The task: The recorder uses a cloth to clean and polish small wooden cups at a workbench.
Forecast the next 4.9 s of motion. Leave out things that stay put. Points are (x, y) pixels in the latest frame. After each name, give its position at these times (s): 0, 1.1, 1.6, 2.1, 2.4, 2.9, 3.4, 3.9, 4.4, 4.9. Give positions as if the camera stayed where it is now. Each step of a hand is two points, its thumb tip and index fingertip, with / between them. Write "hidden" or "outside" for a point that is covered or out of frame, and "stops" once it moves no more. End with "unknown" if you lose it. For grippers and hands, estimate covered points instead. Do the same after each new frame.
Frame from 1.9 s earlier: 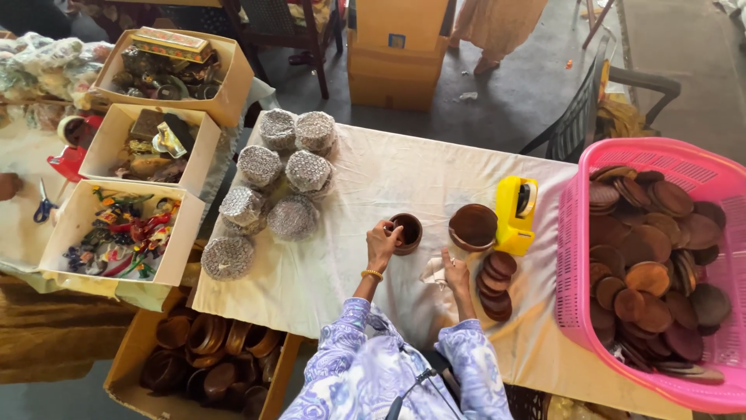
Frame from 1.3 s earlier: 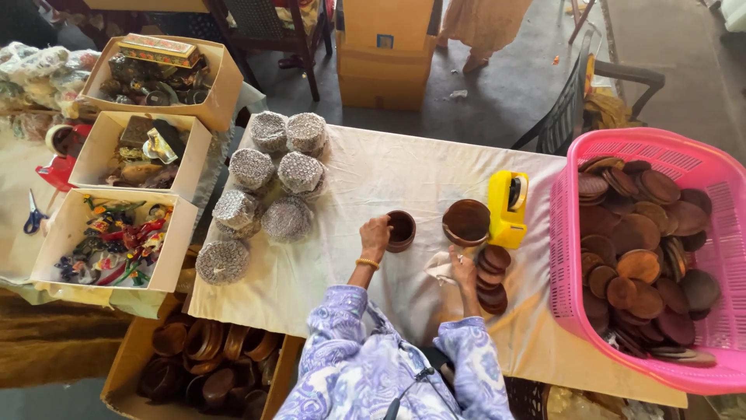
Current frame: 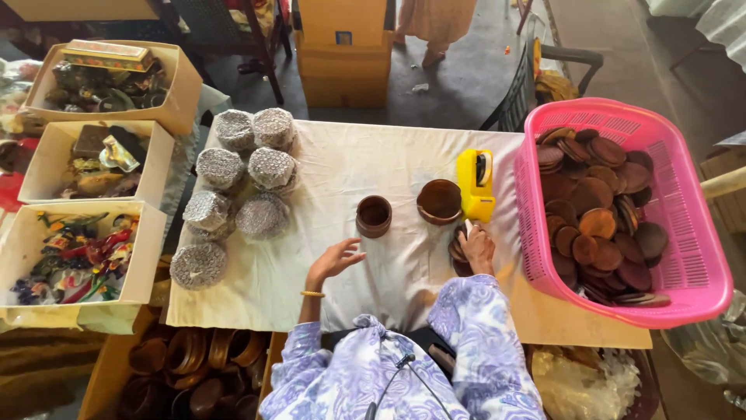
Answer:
small white polishing cloth: (469, 229) (384, 230) (375, 239) (380, 240) (377, 233) (374, 240) (383, 221) (378, 221) (401, 230) (389, 227)
round brown wooden disc: (465, 238) (376, 243) (375, 243) (377, 244) (377, 241) (373, 244) (381, 243) (382, 240) (386, 233) (375, 229)
left hand: (364, 256)/(359, 239) (346, 220)/(386, 212) (351, 222)/(384, 219) (361, 219)/(384, 211) (361, 222)/(385, 213) (354, 223)/(382, 222) (390, 249)/(391, 240) (391, 244)/(393, 233) (392, 242)/(389, 230) (374, 225)/(377, 223)
right hand: (459, 230)/(474, 229) (386, 244)/(383, 232) (374, 247)/(378, 239) (377, 240)/(384, 232) (379, 237)/(377, 228) (373, 246)/(372, 229) (388, 235)/(379, 222) (392, 233)/(378, 220) (399, 228)/(394, 215) (387, 237)/(384, 217)

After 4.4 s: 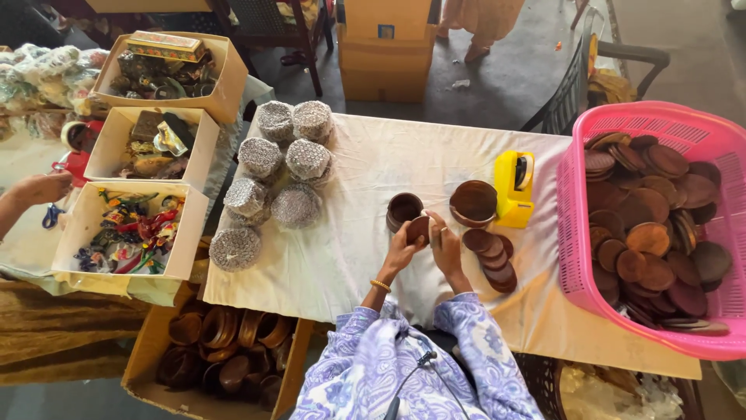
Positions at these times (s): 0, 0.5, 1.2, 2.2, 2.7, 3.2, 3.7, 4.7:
round brown wooden disc: (417, 230) (406, 225) (420, 247) (425, 244) (424, 241) (428, 240) (419, 228) (424, 241)
left hand: (423, 240)/(421, 227) (406, 221)/(409, 220) (417, 230)/(420, 239) (413, 223)/(424, 242) (414, 224)/(420, 242) (418, 227)/(430, 238) (411, 221)/(425, 235) (416, 231)/(423, 242)
right hand: (432, 226)/(427, 213) (418, 234)/(417, 214) (430, 223)/(416, 220) (443, 220)/(421, 223) (446, 224)/(419, 225) (442, 230)/(431, 225) (430, 228)/(423, 223) (442, 220)/(419, 227)

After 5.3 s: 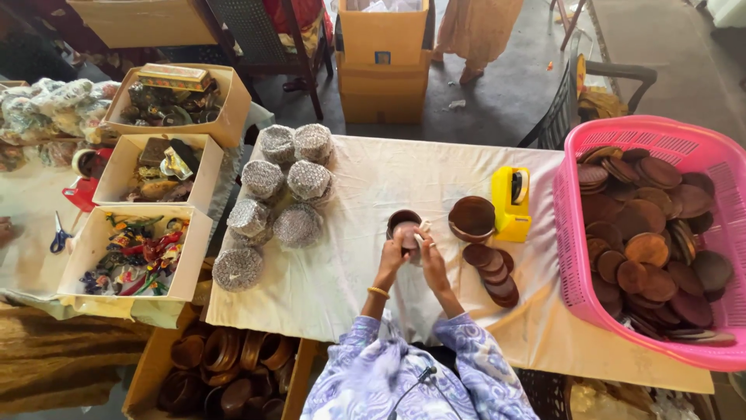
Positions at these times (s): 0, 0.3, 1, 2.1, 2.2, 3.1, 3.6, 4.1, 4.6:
small white polishing cloth: (424, 229) (430, 235) (435, 239) (433, 251) (439, 250) (438, 238) (418, 243) (441, 236) (417, 242)
round brown wooden disc: (407, 236) (412, 234) (418, 259) (422, 232) (425, 237) (421, 249) (416, 251) (425, 239) (414, 253)
left hand: (405, 229)/(412, 251) (407, 228)/(416, 246) (420, 255)/(421, 251) (418, 232)/(413, 235) (421, 237)/(416, 238) (419, 249)/(416, 246) (415, 244)/(413, 243) (421, 245)/(419, 249) (416, 254)/(417, 249)
right hand: (426, 238)/(413, 228) (430, 237)/(412, 228) (427, 242)/(433, 231) (432, 247)/(427, 251) (439, 244)/(433, 252) (431, 243)/(436, 233) (426, 243)/(426, 234) (437, 238)/(435, 238) (426, 246)/(425, 236)

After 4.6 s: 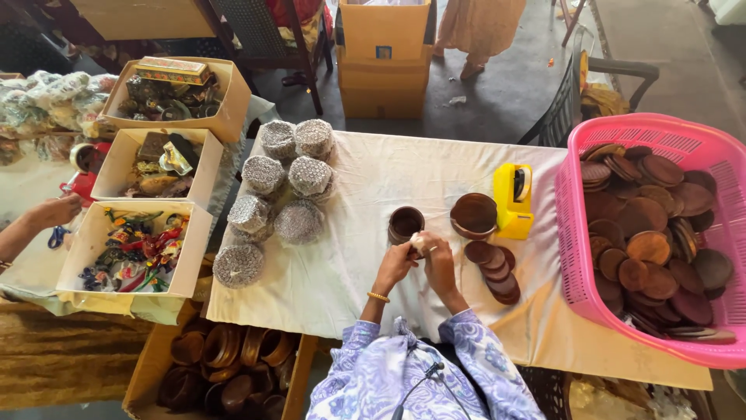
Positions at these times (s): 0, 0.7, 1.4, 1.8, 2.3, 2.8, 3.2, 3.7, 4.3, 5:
small white polishing cloth: (418, 241) (426, 238) (423, 215) (417, 197) (420, 209) (401, 226) (398, 213) (381, 220) (384, 219) (408, 198)
round brown wooden disc: (416, 252) (420, 251) (421, 235) (411, 214) (405, 218) (405, 241) (388, 223) (380, 236) (379, 232) (406, 216)
left hand: (418, 254)/(419, 248) (421, 256)/(419, 249) (424, 214)/(422, 231) (396, 200)/(415, 210) (392, 211)/(404, 215) (400, 227)/(409, 236) (382, 220)/(396, 228) (373, 220)/(379, 233) (373, 206)/(379, 228) (394, 195)/(407, 209)
right hand: (428, 245)/(427, 235) (428, 243)/(427, 231) (427, 217)/(420, 215) (418, 198)/(413, 195) (416, 211)/(417, 202) (408, 228)/(400, 226) (397, 218)/(403, 209) (389, 220)/(383, 220) (394, 213)/(386, 213) (419, 196)/(409, 191)

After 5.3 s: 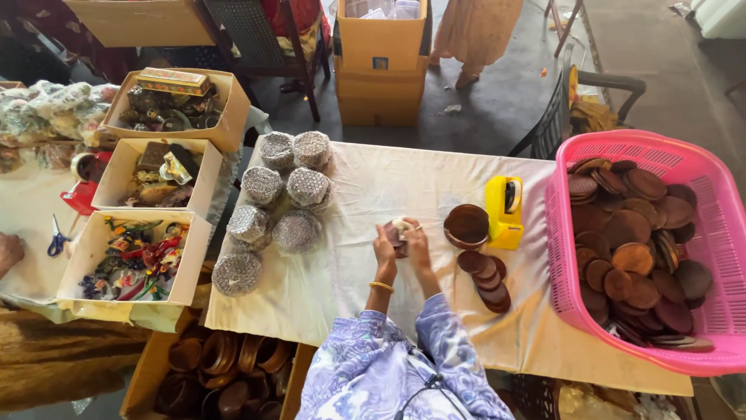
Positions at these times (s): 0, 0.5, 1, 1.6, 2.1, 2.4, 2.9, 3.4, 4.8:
small white polishing cloth: (403, 226) (402, 225) (414, 228) (410, 235) (411, 222) (419, 229) (422, 222) (417, 226) (415, 238)
round brown wooden disc: (395, 236) (402, 243) (421, 248) (406, 248) (401, 234) (414, 247) (409, 226) (411, 238) (408, 249)
left hand: (382, 222)/(402, 227) (392, 222)/(407, 226) (412, 231)/(416, 247) (405, 231)/(414, 242) (394, 223)/(407, 231) (405, 230)/(412, 242) (403, 218)/(412, 223) (405, 228)/(414, 241) (399, 231)/(409, 241)
right hand: (404, 231)/(398, 219) (411, 226)/(404, 222) (426, 229)/(417, 221) (420, 237)/(413, 232) (411, 228)/(408, 214) (426, 230)/(421, 220) (423, 224)/(424, 213) (419, 230)/(414, 222) (424, 237)/(415, 232)

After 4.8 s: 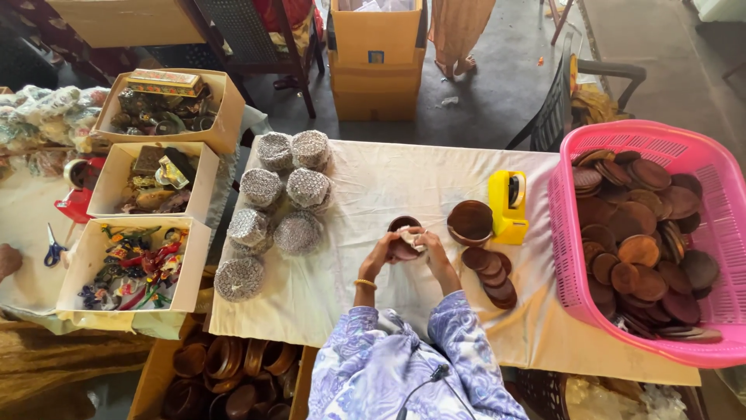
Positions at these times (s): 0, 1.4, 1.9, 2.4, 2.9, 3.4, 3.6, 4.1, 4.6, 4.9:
left hand: (395, 231)/(406, 240) (405, 226)/(419, 231) (402, 233)/(406, 245) (406, 230)/(415, 242) (398, 229)/(410, 240) (402, 236)/(406, 253) (394, 228)/(407, 241) (395, 230)/(408, 241) (396, 234)/(403, 239) (397, 233)/(406, 234)
right hand: (421, 237)/(411, 231) (420, 235)/(411, 228) (414, 238)/(402, 228) (418, 235)/(410, 224) (422, 237)/(411, 225) (419, 244)/(406, 232) (420, 234)/(411, 220) (419, 238)/(407, 222) (418, 242)/(410, 228) (410, 238)/(426, 228)

